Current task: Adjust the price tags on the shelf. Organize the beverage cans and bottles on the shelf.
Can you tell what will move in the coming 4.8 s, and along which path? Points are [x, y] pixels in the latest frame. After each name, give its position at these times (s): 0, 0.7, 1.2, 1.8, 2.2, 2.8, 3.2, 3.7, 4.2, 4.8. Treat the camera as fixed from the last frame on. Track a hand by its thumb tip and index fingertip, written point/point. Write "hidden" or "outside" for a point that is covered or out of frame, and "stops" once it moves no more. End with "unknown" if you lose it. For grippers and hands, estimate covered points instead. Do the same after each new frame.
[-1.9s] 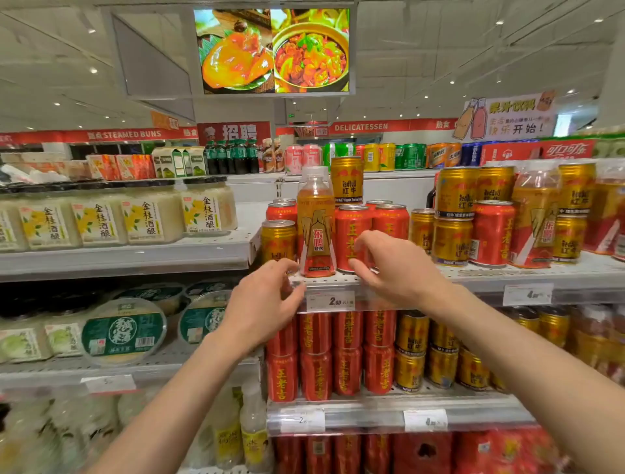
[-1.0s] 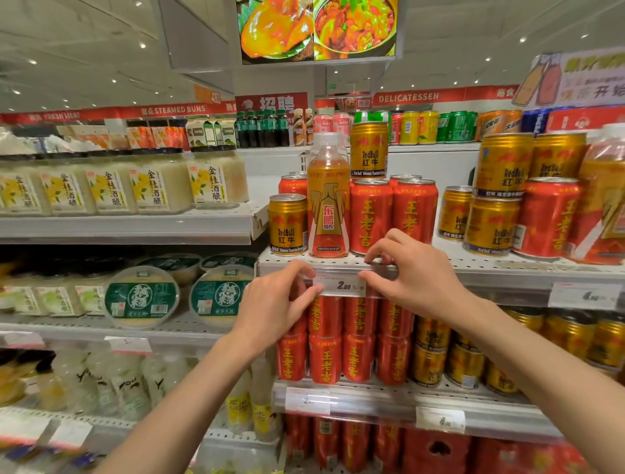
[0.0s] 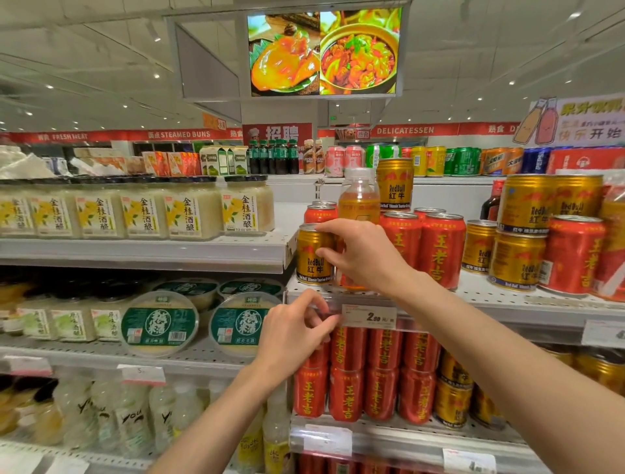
left hand: [340, 317]/[326, 313] [341, 319]/[332, 311] [356, 314]/[343, 307] [354, 316]/[342, 307] [363, 317]/[352, 302] [362, 319]/[350, 299] stops
right hand: [318, 248]/[314, 223] [331, 245]/[329, 221] [361, 262]/[368, 196] [360, 273]/[368, 196] [399, 272]/[408, 208] [402, 276]/[409, 212] [409, 231]/[422, 199] [388, 195]/[410, 188] [388, 200]/[402, 196] [429, 254]/[447, 210]

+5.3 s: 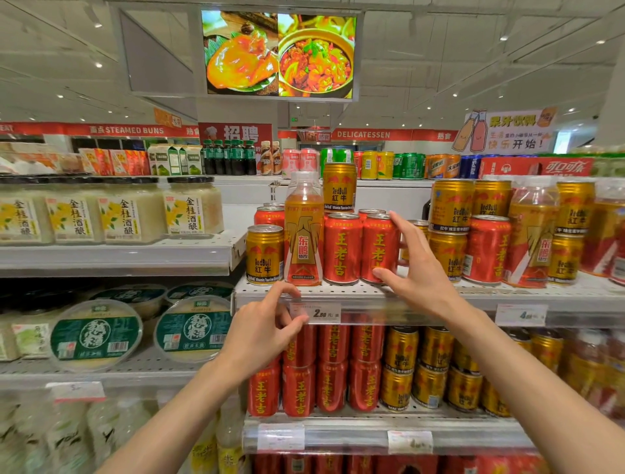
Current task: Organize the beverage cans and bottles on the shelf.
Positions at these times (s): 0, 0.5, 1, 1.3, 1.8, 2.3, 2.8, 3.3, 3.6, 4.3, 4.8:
left hand: [309, 315]/[299, 293] [307, 314]/[300, 294] [302, 322]/[300, 291] [307, 374]/[307, 345] [375, 403]/[373, 381] [497, 364]/[496, 349] [508, 327]/[504, 305] [504, 322]/[502, 295] stops
right hand: [375, 269]/[391, 212] [370, 271]/[392, 213] [375, 291]/[396, 251] [400, 389]/[409, 361] [485, 435]/[487, 412] [596, 379]/[590, 380] [567, 315]/[555, 291] [546, 312]/[544, 295] [551, 303]/[547, 294] [498, 211]/[495, 195] [464, 220]/[467, 169]

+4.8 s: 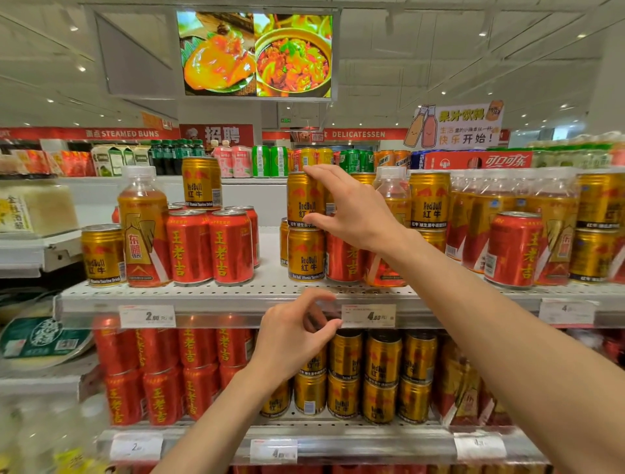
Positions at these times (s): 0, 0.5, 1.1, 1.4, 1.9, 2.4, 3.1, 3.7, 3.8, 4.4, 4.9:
left hand: [342, 320]/[336, 296] [342, 321]/[336, 296] [341, 321]/[335, 295] [340, 321]/[335, 296] [341, 321]/[335, 297] [343, 323]/[343, 296] [351, 321]/[346, 297] [355, 324]/[353, 298] stops
right hand: [302, 214]/[305, 160] [316, 207]/[325, 156] [345, 239]/[352, 210] [338, 237]/[346, 210] [343, 235]/[347, 208] [369, 237]/[373, 211] [378, 250]/[409, 231] [379, 256]/[408, 228] [392, 260]/[411, 234] [419, 222]/[448, 203] [419, 236]/[452, 205]

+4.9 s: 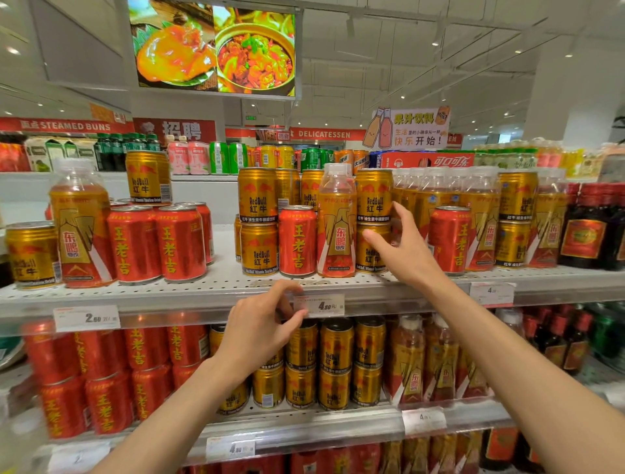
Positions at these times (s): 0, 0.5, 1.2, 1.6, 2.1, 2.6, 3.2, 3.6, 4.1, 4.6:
left hand: [309, 312]/[304, 289] [308, 312]/[303, 289] [308, 312]/[302, 287] [311, 376]/[301, 341] [383, 398]/[377, 389] [488, 365]/[475, 353] [480, 296]/[470, 293] [483, 280]/[473, 305] stops
right hand: [365, 229]/[395, 200] [360, 264]/[384, 227] [372, 267]/[400, 238] [396, 373]/[403, 349] [470, 417]/[469, 415] [543, 366]/[534, 364] [516, 285]/[512, 269] [502, 281]/[500, 276] [508, 277]/[500, 275] [506, 277]/[499, 275]

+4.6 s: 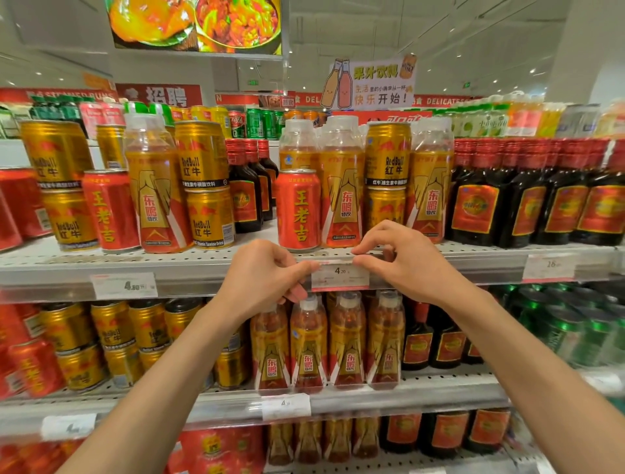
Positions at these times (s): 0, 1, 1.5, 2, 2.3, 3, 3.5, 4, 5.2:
right hand: [353, 255]/[353, 253] [299, 206]/[301, 164] [312, 194]/[311, 160] [338, 212]/[371, 155] [333, 214]/[367, 159] [339, 222]/[367, 163] [371, 209]/[385, 175] [379, 175]/[412, 124] [376, 229]/[404, 199]

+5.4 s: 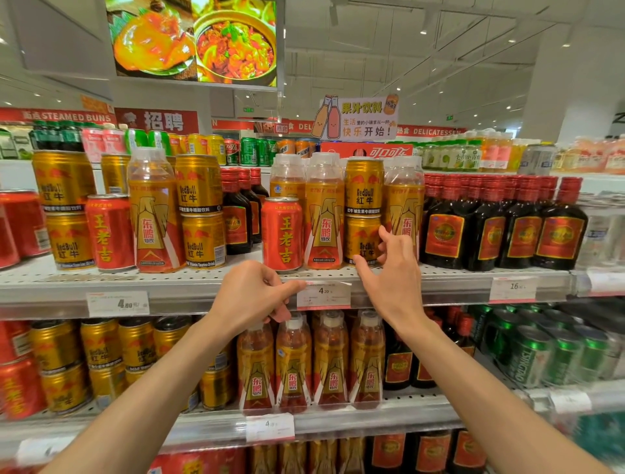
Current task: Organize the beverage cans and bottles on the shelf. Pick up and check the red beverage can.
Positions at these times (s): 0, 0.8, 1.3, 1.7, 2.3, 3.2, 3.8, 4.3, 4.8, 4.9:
red Wanglaoji herbal tea can: [282, 235] [282, 235] [282, 235] [282, 235] [282, 235] [282, 235] [282, 231] [282, 234] [275, 255] [261, 263]
left hand: [307, 277]/[284, 304] [308, 279]/[283, 304] [307, 278]/[283, 304] [302, 278]/[287, 306] [311, 361]/[302, 339] [276, 320]/[270, 309] [299, 259]/[273, 236] [284, 261]/[270, 234] [260, 270]/[250, 240] [246, 280]/[238, 247]
right hand: [357, 253]/[383, 224] [387, 237]/[426, 206] [388, 238]/[426, 208] [393, 245]/[420, 219] [384, 375]/[384, 356] [360, 327]/[356, 324] [325, 234]/[318, 225] [318, 220]/[317, 214] [306, 238]/[304, 225] [294, 246]/[292, 233]

